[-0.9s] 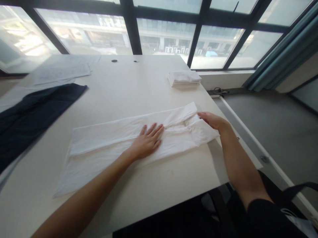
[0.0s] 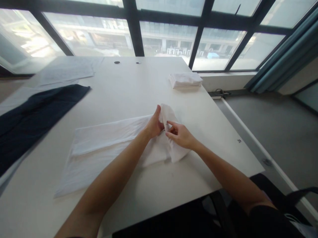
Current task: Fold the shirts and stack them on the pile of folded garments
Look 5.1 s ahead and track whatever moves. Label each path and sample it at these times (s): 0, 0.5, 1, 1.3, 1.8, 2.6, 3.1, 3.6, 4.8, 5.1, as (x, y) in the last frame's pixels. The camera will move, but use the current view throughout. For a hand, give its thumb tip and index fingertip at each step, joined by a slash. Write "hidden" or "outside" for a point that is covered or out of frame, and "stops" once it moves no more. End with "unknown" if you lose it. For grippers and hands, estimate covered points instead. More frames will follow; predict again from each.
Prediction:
left hand: (161, 105)/(171, 113) (163, 113)/(166, 113) (161, 114)/(167, 113) (160, 114)/(161, 114) (158, 116)/(156, 115) (164, 124)/(164, 115) (164, 125)/(165, 115) (166, 152)/(167, 137) (124, 143)/(122, 131) (77, 152)/(74, 144)
right hand: (167, 133)/(166, 121) (181, 158)/(169, 143) (169, 153)/(167, 137) (162, 161)/(164, 142) (169, 112)/(168, 108) (174, 119)/(173, 113) (161, 143)/(164, 127) (164, 134)/(162, 124) (155, 132)/(153, 122) (155, 133)/(154, 122)

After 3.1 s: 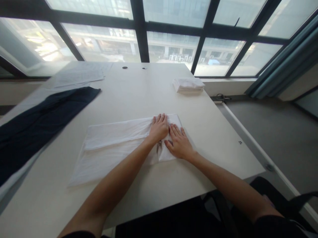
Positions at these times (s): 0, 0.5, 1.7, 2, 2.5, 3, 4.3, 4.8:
white shirt: (135, 143) (135, 143) (138, 144) (138, 144) (138, 146) (142, 143) (156, 140) (157, 140)
left hand: (169, 125)/(170, 116) (171, 149)/(172, 136) (131, 140)/(130, 130) (89, 147)/(86, 139) (90, 149)/(88, 152) (107, 133)/(109, 125) (149, 131)/(150, 122) (148, 128)/(148, 120)
right hand: (166, 141)/(169, 127) (169, 133)/(167, 124) (160, 131)/(159, 122) (161, 132)/(159, 122) (161, 132)/(160, 123) (161, 132)/(160, 123) (137, 177)/(137, 173) (139, 189)/(149, 186)

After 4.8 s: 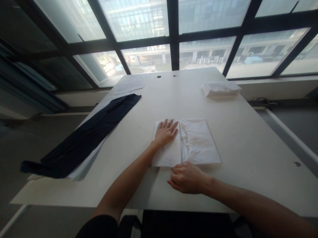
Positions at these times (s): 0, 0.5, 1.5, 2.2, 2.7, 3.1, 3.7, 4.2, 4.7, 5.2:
white shirt: (184, 142) (182, 142) (186, 140) (181, 139) (166, 140) (166, 140) (167, 141) (167, 144) (175, 144) (175, 144)
left hand: (177, 130)/(177, 122) (177, 148)/(178, 137) (182, 130)/(182, 121) (175, 125)/(178, 120) (159, 123)/(167, 126) (152, 124)/(152, 119) (174, 128)/(177, 122) (166, 121)/(168, 117) (160, 134)/(158, 127) (180, 144)/(182, 131)
right hand: (168, 183)/(177, 183) (209, 143)/(205, 146) (208, 144)/(204, 137) (190, 135)/(185, 131) (168, 163)/(165, 144) (184, 162)/(169, 150) (157, 175)/(154, 155) (168, 194)/(163, 175) (170, 185)/(168, 173) (173, 142)/(176, 130)

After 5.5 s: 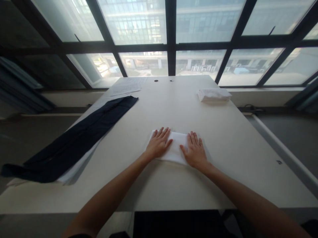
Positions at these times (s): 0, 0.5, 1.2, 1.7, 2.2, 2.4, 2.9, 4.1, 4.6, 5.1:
white shirt: (176, 147) (169, 146) (172, 146) (177, 139) (206, 120) (223, 95) (217, 88) (214, 92) stops
left hand: (171, 140)/(170, 130) (150, 134)/(150, 131) (157, 138)/(151, 128) (163, 138)/(154, 128) (160, 135)/(152, 127) (159, 135)/(154, 128) (157, 134)/(151, 129) unknown
right hand: (182, 145)/(188, 135) (188, 145)/(192, 135) (194, 143)/(192, 135) (184, 147)/(179, 148) (214, 121)/(217, 120) (229, 97)/(232, 94) (220, 88)/(221, 87) (202, 89)/(207, 87) (194, 113)/(193, 108) (184, 137)/(183, 130)

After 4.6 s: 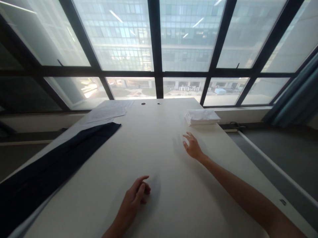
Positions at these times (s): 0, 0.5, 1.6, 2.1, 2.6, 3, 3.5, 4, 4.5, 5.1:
navy button-up shirt: (59, 165) (59, 165) (59, 165) (51, 173) (96, 175) (127, 187) (150, 191) (163, 189) stops
left hand: (146, 182)/(150, 179) (150, 191)/(154, 188) (21, 231)/(20, 215) (4, 222)/(17, 214) (113, 187)/(115, 191) (122, 181)/(125, 173) (146, 190)/(143, 175) (152, 149)/(161, 142) (145, 129)/(146, 121) (158, 180)/(154, 166)
right hand: (184, 141)/(183, 135) (175, 174)/(174, 163) (176, 175)/(176, 164) (176, 174)/(176, 164) (176, 174)/(175, 164) (172, 173)/(168, 165) (156, 170)/(152, 162) (172, 169)/(169, 159) (172, 168)/(168, 159) (165, 175)/(166, 162)

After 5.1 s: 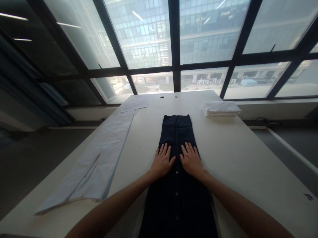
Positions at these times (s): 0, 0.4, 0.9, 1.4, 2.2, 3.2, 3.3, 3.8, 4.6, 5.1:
navy button-up shirt: (177, 167) (176, 149) (175, 145) (175, 145) (175, 145) (175, 146) (175, 149) (176, 149) (177, 147) (178, 147)
left hand: (174, 158)/(171, 147) (173, 140)/(169, 133) (172, 142)/(171, 139) (143, 138)/(142, 135) (155, 147)/(151, 139) (170, 165)/(172, 155) (174, 177)/(177, 163) (173, 160)/(177, 150) (178, 155)/(178, 145) (177, 156)/(178, 145)
right hand: (181, 155)/(181, 146) (178, 137)/(178, 131) (179, 141)/(179, 138) (206, 132)/(205, 132) (190, 147)/(192, 138) (184, 159)/(182, 151) (179, 172)/(177, 160) (179, 160)/(176, 149) (207, 142)/(209, 134) (180, 153)/(180, 143)

